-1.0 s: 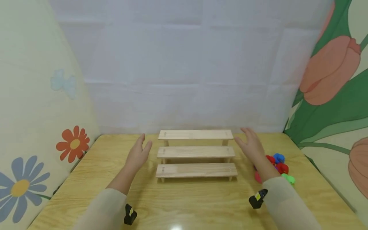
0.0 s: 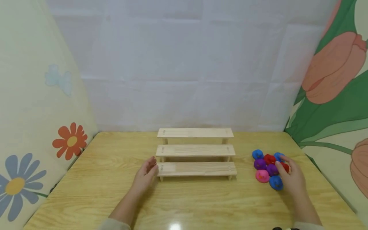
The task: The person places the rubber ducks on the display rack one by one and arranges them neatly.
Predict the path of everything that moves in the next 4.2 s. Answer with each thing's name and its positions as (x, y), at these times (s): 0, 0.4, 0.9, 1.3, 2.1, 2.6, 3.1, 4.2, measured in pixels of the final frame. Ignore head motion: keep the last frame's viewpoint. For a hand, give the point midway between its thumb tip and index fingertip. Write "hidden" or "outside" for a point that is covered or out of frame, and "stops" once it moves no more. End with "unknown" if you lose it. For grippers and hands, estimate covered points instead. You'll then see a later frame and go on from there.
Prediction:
green rubber duck: (289, 180) (289, 180) (289, 180) (287, 179) (290, 175) (278, 166) (254, 153) (211, 133)
right hand: (265, 157) (277, 162) (276, 171) (275, 174) (276, 171) (265, 162) (242, 149) (200, 131)

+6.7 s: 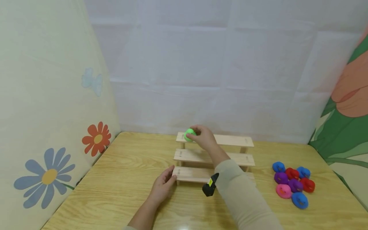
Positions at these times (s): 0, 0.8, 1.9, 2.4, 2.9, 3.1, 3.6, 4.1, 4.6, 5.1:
right hand: (176, 131) (177, 130) (193, 134) (208, 136) (221, 140) (228, 142) (245, 152) (262, 167) (276, 179) (283, 187)

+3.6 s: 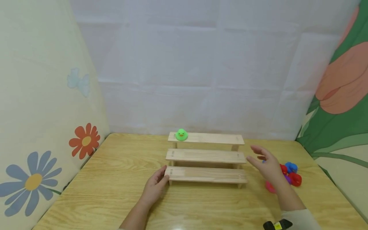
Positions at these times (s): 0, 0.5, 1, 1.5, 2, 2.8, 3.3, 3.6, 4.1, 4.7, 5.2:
blue rubber duck: (288, 195) (288, 195) (288, 195) (288, 195) (288, 195) (288, 194) (288, 194) (289, 193) (291, 191) (283, 184) (273, 176)
right hand: (236, 150) (252, 164) (266, 176) (273, 183) (274, 186) (271, 187) (271, 188) (272, 187) (274, 184) (268, 179) (259, 172)

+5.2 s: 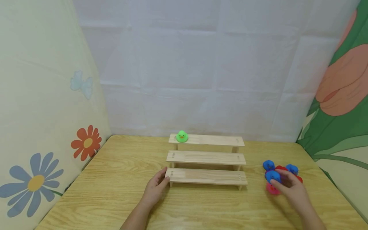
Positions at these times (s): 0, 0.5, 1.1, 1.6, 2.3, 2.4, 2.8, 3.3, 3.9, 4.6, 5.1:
blue rubber duck: (273, 177) (259, 167) (243, 156) (232, 149) (217, 139) (216, 138) (211, 138) (207, 138) stops
right hand: (259, 173) (246, 163) (231, 153) (220, 146) (205, 136) (203, 135) (199, 135) (195, 134) stops

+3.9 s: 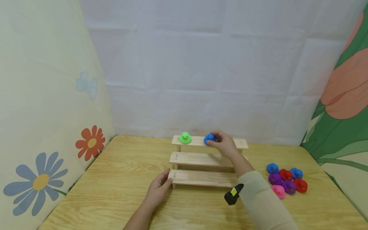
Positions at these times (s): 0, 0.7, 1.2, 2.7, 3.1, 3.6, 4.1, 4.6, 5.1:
right hand: (196, 137) (196, 137) (198, 136) (229, 150) (240, 157) (251, 167) (258, 177) (261, 182) (261, 184)

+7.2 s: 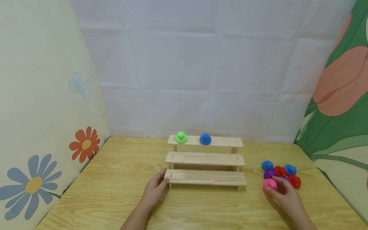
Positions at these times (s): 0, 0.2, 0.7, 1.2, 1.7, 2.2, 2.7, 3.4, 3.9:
pink rubber duck: (270, 185) (268, 182) (263, 170) (253, 158) (243, 146) (234, 140) (230, 140) stops
right hand: (255, 180) (254, 178) (248, 167) (239, 153) (230, 143) (221, 137) (216, 137) stops

